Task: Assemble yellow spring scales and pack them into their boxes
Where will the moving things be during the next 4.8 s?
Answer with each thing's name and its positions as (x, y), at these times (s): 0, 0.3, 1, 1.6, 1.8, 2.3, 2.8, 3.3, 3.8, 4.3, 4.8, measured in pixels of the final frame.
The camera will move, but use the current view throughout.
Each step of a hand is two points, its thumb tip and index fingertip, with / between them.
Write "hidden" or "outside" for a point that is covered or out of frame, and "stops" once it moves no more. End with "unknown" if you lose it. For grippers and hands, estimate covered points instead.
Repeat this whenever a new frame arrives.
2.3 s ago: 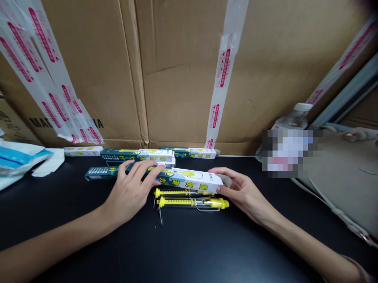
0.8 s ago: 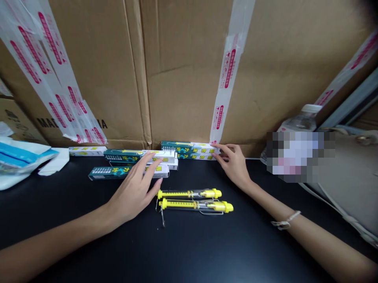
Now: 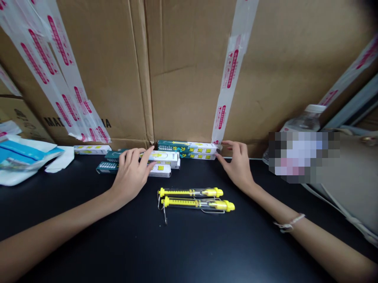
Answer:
green and white scale box: (142, 156) (146, 160) (163, 190) (161, 194) (161, 194) (160, 194) (160, 191) (158, 191) (158, 189) (160, 195) (156, 189)
left hand: (153, 162)/(154, 147) (153, 164)/(156, 155) (172, 201)/(177, 179) (178, 206)/(175, 185) (178, 205)/(175, 184) (177, 206)/(172, 183) (176, 203)/(171, 181) (174, 203)/(170, 181) (174, 200)/(171, 180) (176, 209)/(173, 185) (174, 196)/(171, 179)
right hand: (218, 154)/(222, 142) (224, 152)/(223, 145) (198, 216)/(194, 190) (205, 203)/(192, 193) (207, 200)/(194, 190) (219, 197)/(203, 191) (219, 199)/(211, 197) (217, 206)/(211, 207) (209, 204)/(202, 190) (205, 209)/(200, 212) (217, 195)/(208, 191)

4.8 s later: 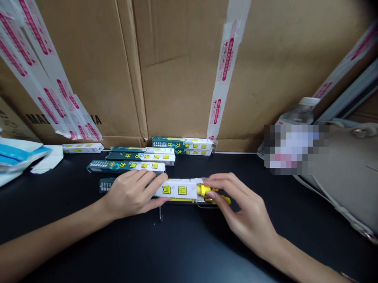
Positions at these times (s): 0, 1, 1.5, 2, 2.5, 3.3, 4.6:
green and white scale box: (149, 188) (146, 181) (146, 175) (144, 175) (146, 174) (163, 182) (181, 136)
yellow spring scale: (203, 190) (209, 171) (217, 169) (216, 175) (193, 183) hidden (188, 185)
left hand: (168, 194)/(165, 176) (166, 185)/(160, 168) (163, 179)/(158, 162) (162, 177)/(157, 162) (161, 178)/(157, 162) (171, 190)/(174, 174) (154, 171)/(156, 157)
right hand: (212, 191)/(203, 188) (230, 169)/(224, 160) (234, 170)/(227, 166) (233, 173)/(227, 171) (214, 184)/(204, 179) (204, 197)/(194, 181) (209, 141)/(204, 133)

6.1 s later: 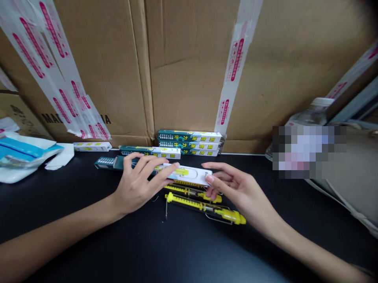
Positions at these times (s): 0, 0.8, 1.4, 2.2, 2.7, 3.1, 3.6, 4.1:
green and white scale box: (164, 170) (172, 189) (173, 188) (170, 187) (167, 183) (167, 182) (166, 185) (168, 193)
left hand: (169, 175)/(176, 164) (178, 199)/(180, 176) (178, 199)/(178, 174) (176, 196)/(178, 175) (175, 192)/(175, 172) (173, 190)/(174, 171) (173, 192)/(175, 174) (176, 204)/(176, 179)
right hand: (205, 175)/(200, 167) (213, 204)/(212, 197) (229, 191)/(222, 192) (223, 189)/(225, 207) (219, 192)/(213, 187) (220, 192)/(212, 185) (217, 195)/(209, 188) (214, 203)/(211, 204)

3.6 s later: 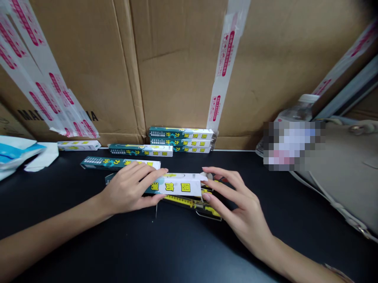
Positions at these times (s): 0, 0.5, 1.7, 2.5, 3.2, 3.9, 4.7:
green and white scale box: (155, 185) (157, 193) (140, 156) (143, 160) (147, 167) (154, 174) (193, 150)
yellow spring scale: hidden hidden (218, 161) (198, 173) (199, 187) (205, 189) (211, 190)
left hand: (163, 191)/(166, 172) (166, 203)/(166, 178) (144, 162)/(145, 148) (153, 167)/(152, 149) (160, 174)/(158, 158) (164, 183)/(167, 167) (145, 149)/(146, 133)
right hand: (207, 192)/(199, 186) (203, 201)/(201, 202) (241, 166)/(233, 156) (214, 177)/(207, 171) (220, 189)/(205, 179) (211, 192)/(207, 174) (230, 160)/(227, 150)

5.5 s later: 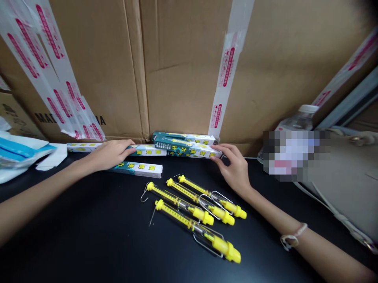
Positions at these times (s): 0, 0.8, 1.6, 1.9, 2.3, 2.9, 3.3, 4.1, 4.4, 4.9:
green and white scale box: (184, 138) (184, 138) (182, 138) (183, 138) (180, 151) stops
green and white scale box: (188, 147) (188, 142) (179, 160) stops
green and white scale box: (133, 150) (112, 144) (118, 144) (119, 143) (116, 140) (155, 158) (159, 188) (160, 199) (161, 198) (159, 194)
left hand: (136, 148)/(135, 148) (110, 145)/(114, 140) (117, 145)/(119, 139) (117, 142)/(120, 136) (110, 137)/(116, 132) (156, 162)/(153, 150) (158, 198)/(156, 175) (159, 208)/(154, 185) (159, 207)/(153, 185) (158, 204)/(153, 183)
right hand: (214, 155)/(211, 147) (212, 155)/(209, 148) (204, 147)/(202, 132) (201, 136)/(196, 134) (198, 155)/(192, 150) (199, 168)/(192, 148) (199, 207)/(200, 186) (204, 206)/(197, 189) (207, 208)/(203, 199) (214, 194)/(210, 191)

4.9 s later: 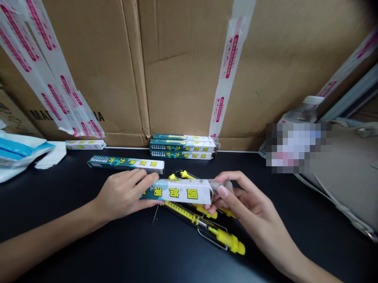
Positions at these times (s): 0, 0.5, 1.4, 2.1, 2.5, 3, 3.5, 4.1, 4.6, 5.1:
green and white scale box: (162, 189) (160, 190) (159, 188) (158, 188) (158, 189) (157, 187) (158, 194) (152, 184) (152, 182) (149, 170)
yellow spring scale: hidden hidden hidden hidden hidden hidden hidden (213, 182) (214, 183) (230, 161)
left hand: (161, 199)/(155, 179) (162, 198)/(157, 179) (160, 196)/(156, 177) (159, 195)/(155, 177) (160, 195)/(156, 178) (160, 194)/(156, 177) (160, 199)/(157, 182) (156, 190)/(152, 174) (157, 189)/(151, 173) (153, 176)/(145, 162)
right hand: (219, 188)/(214, 185) (215, 196)/(210, 187) (213, 200)/(212, 194) (214, 193)/(211, 182) (212, 201)/(219, 208) (214, 195)/(211, 199) (211, 198)/(208, 199) (231, 187)/(230, 186) (220, 186)/(207, 175) (243, 164)/(237, 162)

